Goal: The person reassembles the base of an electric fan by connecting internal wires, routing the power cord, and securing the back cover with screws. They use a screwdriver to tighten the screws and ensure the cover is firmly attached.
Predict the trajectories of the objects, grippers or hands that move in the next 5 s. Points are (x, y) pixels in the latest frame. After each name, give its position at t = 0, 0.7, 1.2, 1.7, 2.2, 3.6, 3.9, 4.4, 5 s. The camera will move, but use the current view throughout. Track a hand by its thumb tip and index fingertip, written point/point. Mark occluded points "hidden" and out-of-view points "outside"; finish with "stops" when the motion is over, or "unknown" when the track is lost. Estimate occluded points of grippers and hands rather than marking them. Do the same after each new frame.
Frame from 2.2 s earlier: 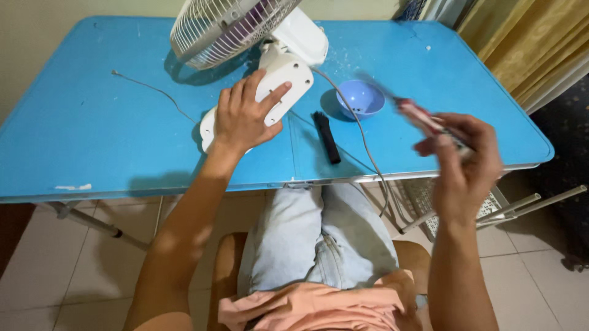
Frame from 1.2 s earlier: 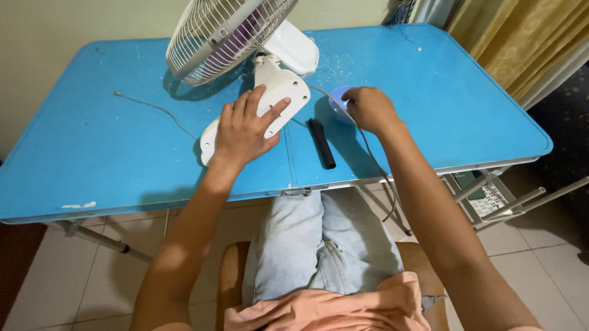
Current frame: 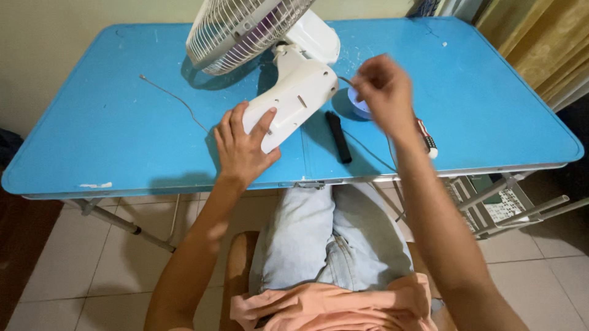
white electric table fan: (283, 52) (273, 57) stops
screwdriver with stars-and-stripes handle: (422, 131) (422, 131) (422, 131) (422, 131) (422, 131) (419, 126) (437, 122) (319, 152) (316, 148)
right hand: (352, 85)/(355, 78) (281, 109)/(279, 103) (276, 106)/(279, 101) (275, 109)/(277, 103) (275, 110)/(276, 102) (416, 144)/(433, 126) (440, 138)/(448, 127) (337, 176)/(340, 155) (331, 171)/(336, 151)

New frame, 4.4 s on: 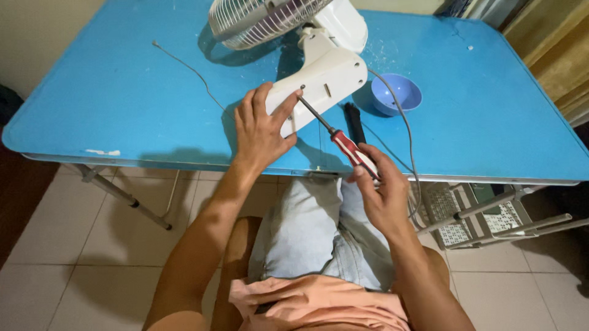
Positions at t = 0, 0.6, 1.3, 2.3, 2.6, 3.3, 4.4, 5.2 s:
screwdriver with stars-and-stripes handle: (341, 141) (339, 136) (334, 130) (319, 132) (322, 131) (324, 136) (323, 134) (318, 127)
left hand: (292, 134)/(299, 95) (290, 133)/(298, 93) (291, 134)/(299, 93) (292, 134)/(297, 92) (302, 144)/(292, 120) (315, 136)/(329, 127) (317, 133)/(325, 122) (306, 132)/(323, 121)
right hand: (358, 167)/(363, 146) (353, 161)/(360, 141) (346, 159)/(351, 137) (323, 162)/(338, 138) (331, 155)/(342, 140) (327, 170)/(349, 147) (335, 170)/(345, 143) (320, 165)/(341, 134)

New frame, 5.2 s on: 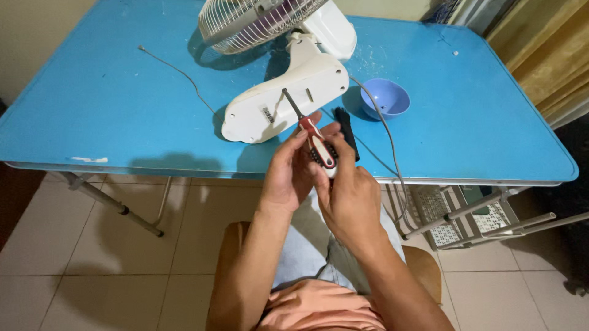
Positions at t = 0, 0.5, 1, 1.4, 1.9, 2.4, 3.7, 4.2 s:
screwdriver with stars-and-stripes handle: (310, 131) (306, 132) (305, 137) (308, 130) (310, 124) (303, 134) (434, 131) (415, 126)
left hand: (298, 137)/(314, 126) (296, 126)/(309, 123) (302, 122)/(314, 123) (294, 122)/(312, 118) (297, 123)/(309, 117) (292, 128)/(299, 119) (264, 116)/(249, 91) (266, 115)/(252, 90)
right hand: (312, 169)/(332, 139) (306, 174)/(326, 138) (307, 176)/(330, 138) (308, 171)/(330, 133) (314, 162)/(336, 126) (303, 171)/(310, 142) (433, 141)/(445, 129) (419, 117)/(423, 104)

